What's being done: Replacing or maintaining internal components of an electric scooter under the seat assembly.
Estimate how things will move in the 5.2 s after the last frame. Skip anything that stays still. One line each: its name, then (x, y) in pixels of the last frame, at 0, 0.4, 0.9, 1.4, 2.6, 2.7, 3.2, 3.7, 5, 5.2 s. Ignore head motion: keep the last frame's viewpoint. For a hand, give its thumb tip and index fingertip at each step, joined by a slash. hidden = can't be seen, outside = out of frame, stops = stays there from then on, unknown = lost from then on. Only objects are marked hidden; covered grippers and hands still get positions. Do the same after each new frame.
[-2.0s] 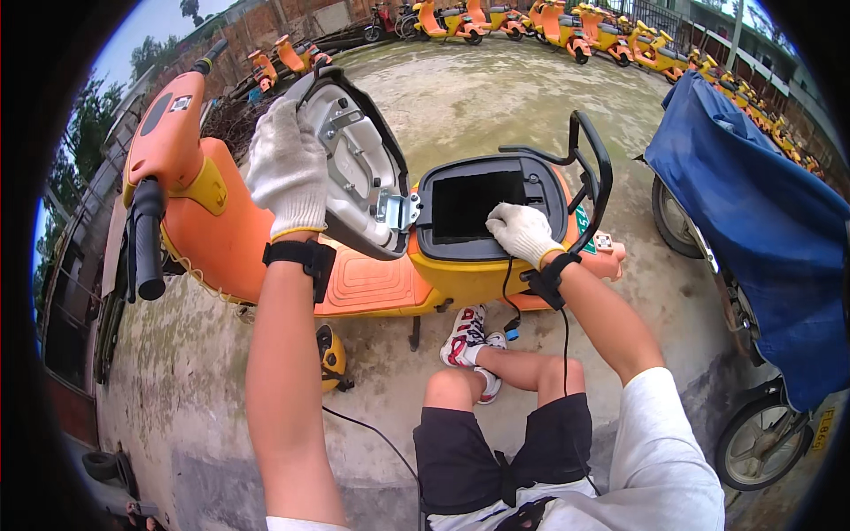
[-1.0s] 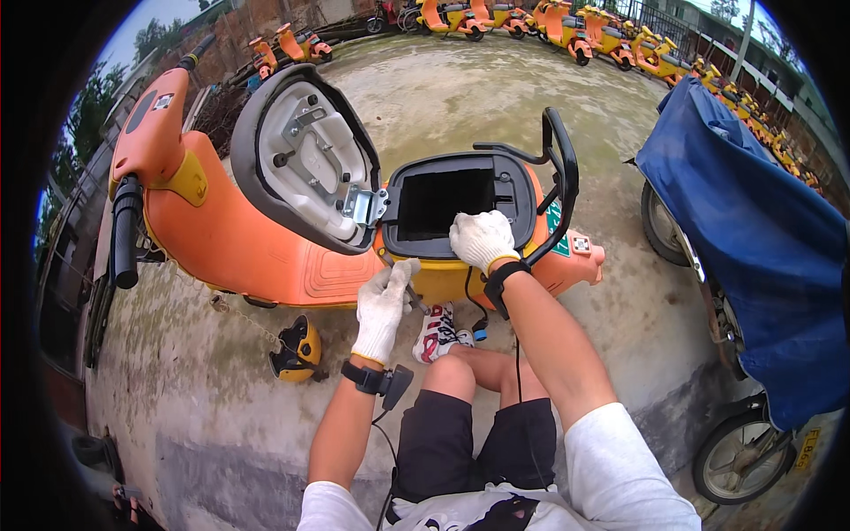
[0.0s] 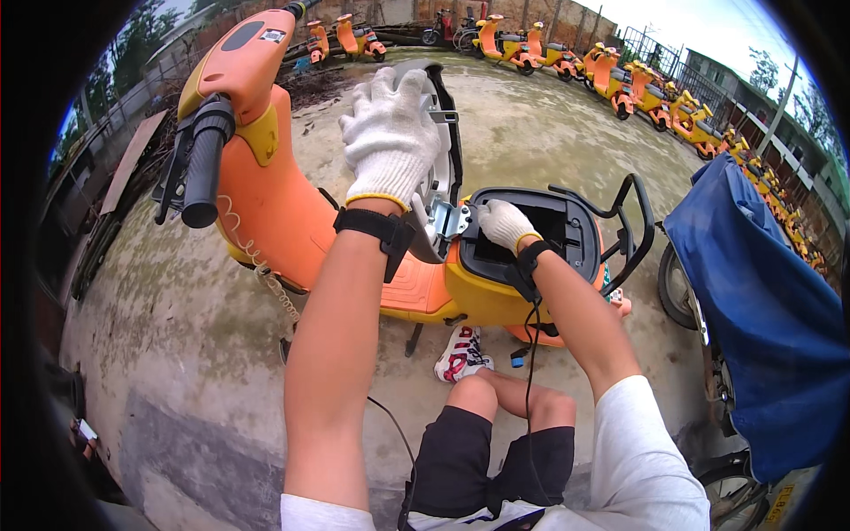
grey hinged scooter seat: (432, 159) (432, 161) (427, 159) (426, 159) (402, 160) (399, 162) (429, 165) (432, 171) (424, 160) (425, 161)
small metal wrench: (474, 208) (470, 214) (472, 217) (473, 218) hidden hidden (484, 210) (469, 218) (485, 193) (466, 215)
left hand: (417, 113)/(416, 78) (415, 111)/(417, 80) (407, 111)/(416, 88) (408, 121)/(417, 90) (440, 94)/(428, 67) (439, 97)/(429, 69) (424, 98)/(426, 81) (411, 104)/(413, 74) (406, 116)/(413, 77) (405, 118)/(412, 79)
right hand: (481, 212)/(485, 217) (474, 222)/(476, 222) (480, 224)/(487, 226) (488, 235)/(490, 229) (502, 196)/(504, 193) (502, 191)/(502, 188) (487, 213)/(485, 226) (478, 217)/(475, 232) (489, 202)/(480, 210) (467, 223)/(458, 233)

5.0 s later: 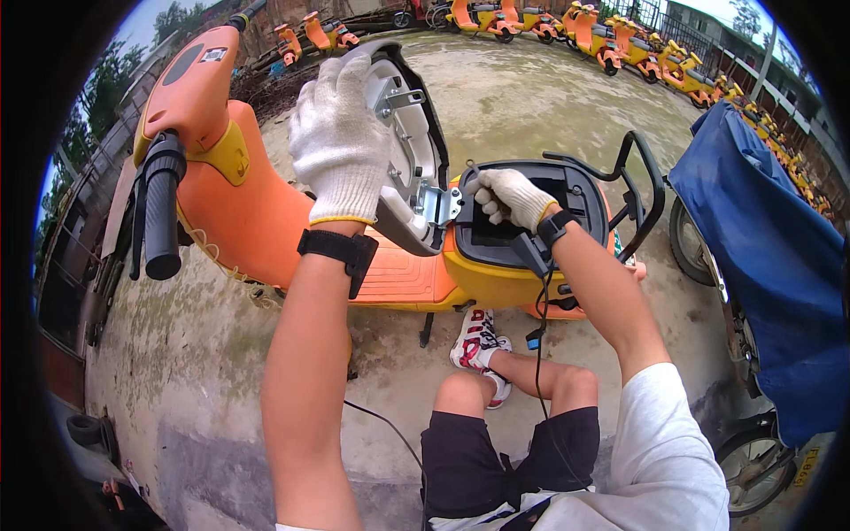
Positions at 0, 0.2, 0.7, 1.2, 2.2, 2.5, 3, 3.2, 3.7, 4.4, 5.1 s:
grey hinged scooter seat: (398, 149) (400, 149) (411, 147) (384, 135) (393, 148) (387, 144) (389, 144) (384, 146) (396, 149) stops
small metal wrench: (474, 171) (457, 198) (456, 203) (476, 189) (456, 201) (457, 199) (457, 202) (456, 203) (456, 206) (455, 202) (475, 187)
left hand: (365, 106)/(364, 62) (365, 108)/(364, 65) (370, 97)/(368, 64) (374, 102)/(362, 71) (350, 109)/(353, 66) (337, 109)/(353, 61) (332, 114)/(347, 61) (333, 114)/(347, 64) (360, 114)/(353, 68) (351, 112)/(356, 65) (352, 119)/(351, 73)
right hand: (480, 181)/(471, 191) (459, 206)/(451, 219) (457, 211)/(453, 222) (483, 175)/(494, 189) (455, 216)/(447, 228) (461, 219)/(456, 231) (480, 180)/(484, 188) (478, 181)/(488, 184) (455, 218)/(447, 231) (454, 208)/(443, 230) (485, 176)/(497, 193)

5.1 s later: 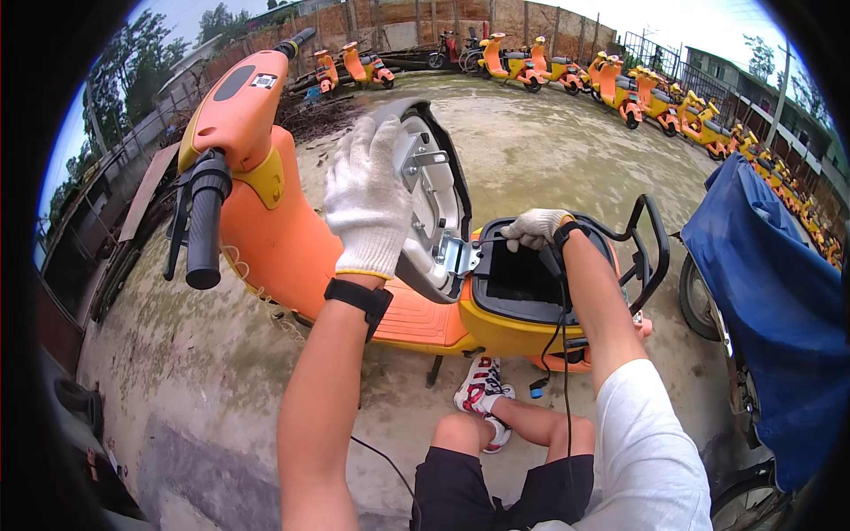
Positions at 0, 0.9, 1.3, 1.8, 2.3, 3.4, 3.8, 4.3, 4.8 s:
grey hinged scooter seat: (422, 199) (428, 198) (429, 199) (401, 197) (409, 183) (405, 194) stops
small metal wrench: (494, 240) (476, 255) (498, 242) (531, 198) (546, 305) (476, 251) stops
left hand: (389, 169)/(392, 126) (390, 164)/(394, 124) (390, 166)/(392, 124) (408, 151)/(396, 120) (412, 243)/(366, 205) (481, 265)/(484, 274) (473, 258)/(471, 264) stops
right hand: (504, 231)/(514, 248) (468, 269)/(461, 283) (512, 234)/(518, 247) (548, 202)/(541, 202) (547, 329)/(538, 334) (572, 287)/(572, 288) stops

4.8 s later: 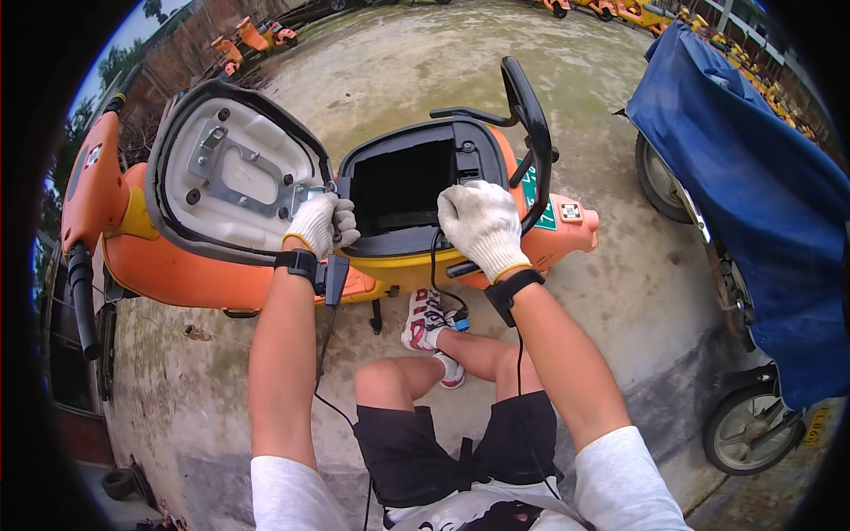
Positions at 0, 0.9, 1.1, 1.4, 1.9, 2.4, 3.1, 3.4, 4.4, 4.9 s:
grey hinged scooter seat: (239, 173) (239, 173) (239, 173) (239, 173) (239, 173) (239, 173) (239, 173) (239, 173) (215, 147) (213, 142)
small metal wrench: (329, 190) (331, 168) (330, 193) (330, 191) (326, 191) (329, 191) (380, 144) (324, 150) hidden hidden
left hand: (339, 200)/(339, 205) (337, 175)/(352, 181) (332, 200)/(344, 209) (332, 199)/(340, 207) (334, 198)/(344, 210) (332, 194)/(345, 201) (350, 154)/(363, 145) (336, 158)/(363, 157) (216, 159)/(177, 151) (223, 157)/(190, 136)
right hand: (448, 201)/(454, 203) (451, 201)/(457, 203) (450, 201)/(458, 206) (450, 201)/(457, 205) (449, 202)/(456, 205) (450, 203)/(457, 206) (451, 201)/(458, 204) (451, 201)/(455, 201) (347, 168)/(368, 162) (356, 174)/(367, 168)

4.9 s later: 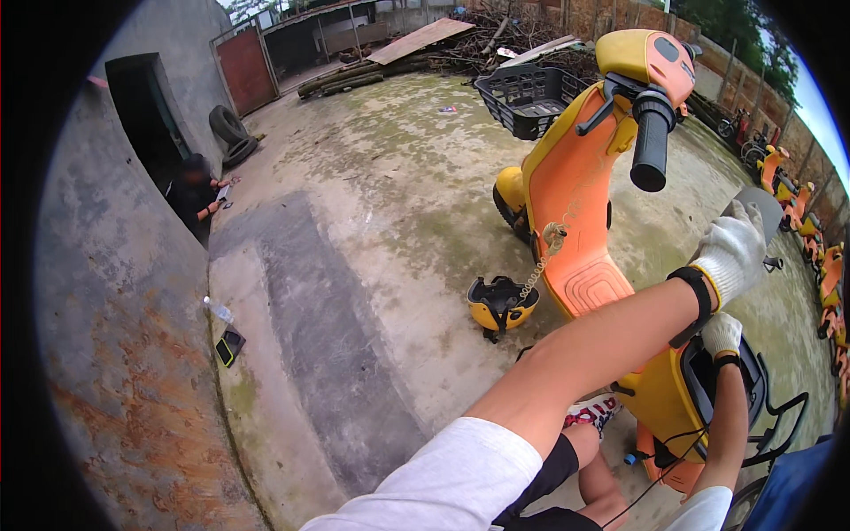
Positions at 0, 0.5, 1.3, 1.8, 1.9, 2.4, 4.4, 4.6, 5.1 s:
grey hinged scooter seat: (744, 232) (748, 238) (732, 226) (704, 259) (704, 259) (731, 271) stops
small metal wrench: hidden hidden hidden (736, 258) (733, 307) (727, 377) (709, 327) (713, 326) (734, 296)
left hand: (746, 258)/(741, 205) (747, 262)/(748, 211) (730, 245)/(724, 193) (735, 283)/(736, 265) (734, 331)/(733, 330) (760, 244)/(764, 202) (775, 225)/(750, 183) (774, 227)/(751, 184) (765, 231)/(753, 188)
right hand: (707, 321)/(711, 325) (709, 323)/(712, 326) (710, 316)/(714, 326) (716, 368)/(709, 359) (706, 387)/(708, 370) (720, 398)/(706, 396) (713, 340)/(704, 350) (723, 330)/(719, 351) (749, 289)/(739, 315)

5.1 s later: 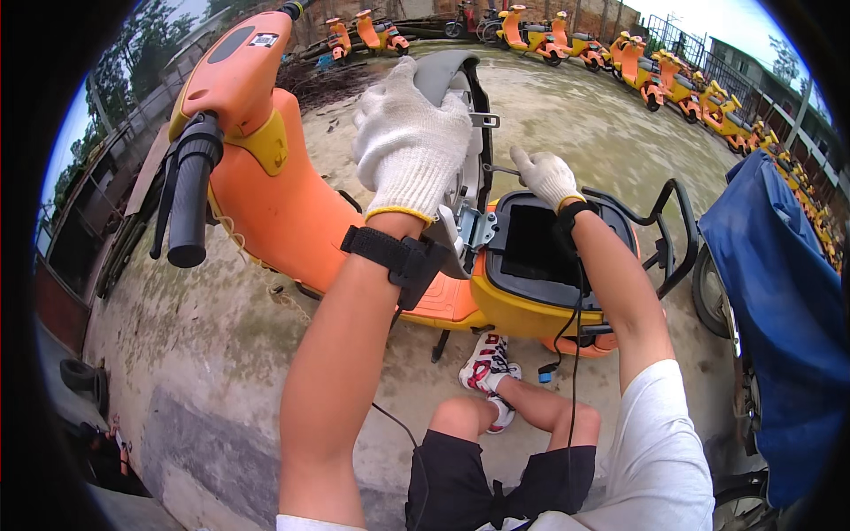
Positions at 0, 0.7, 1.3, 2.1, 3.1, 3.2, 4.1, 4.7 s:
grey hinged scooter seat: (458, 159) (440, 164) (450, 167) (478, 157) (467, 159) (467, 159) (470, 156) (463, 165)
small metal wrench: (505, 170) (501, 230) (494, 227) (490, 223) (495, 202) (494, 200) (488, 230) (491, 228)
left hand: (444, 97)/(402, 70) (398, 111)/(365, 84) (430, 98)/(385, 74) (463, 91)/(428, 56) (446, 95)/(410, 63) (445, 95)/(408, 63) (467, 95)/(417, 64) (443, 100)/(400, 66)
right hand: (512, 151)/(528, 179) (517, 229)/(509, 245) (505, 234)/(496, 240) (487, 245)/(481, 248) (511, 180)/(525, 188) (509, 177)/(527, 190) (484, 245)/(477, 260) (489, 243)/(481, 252)

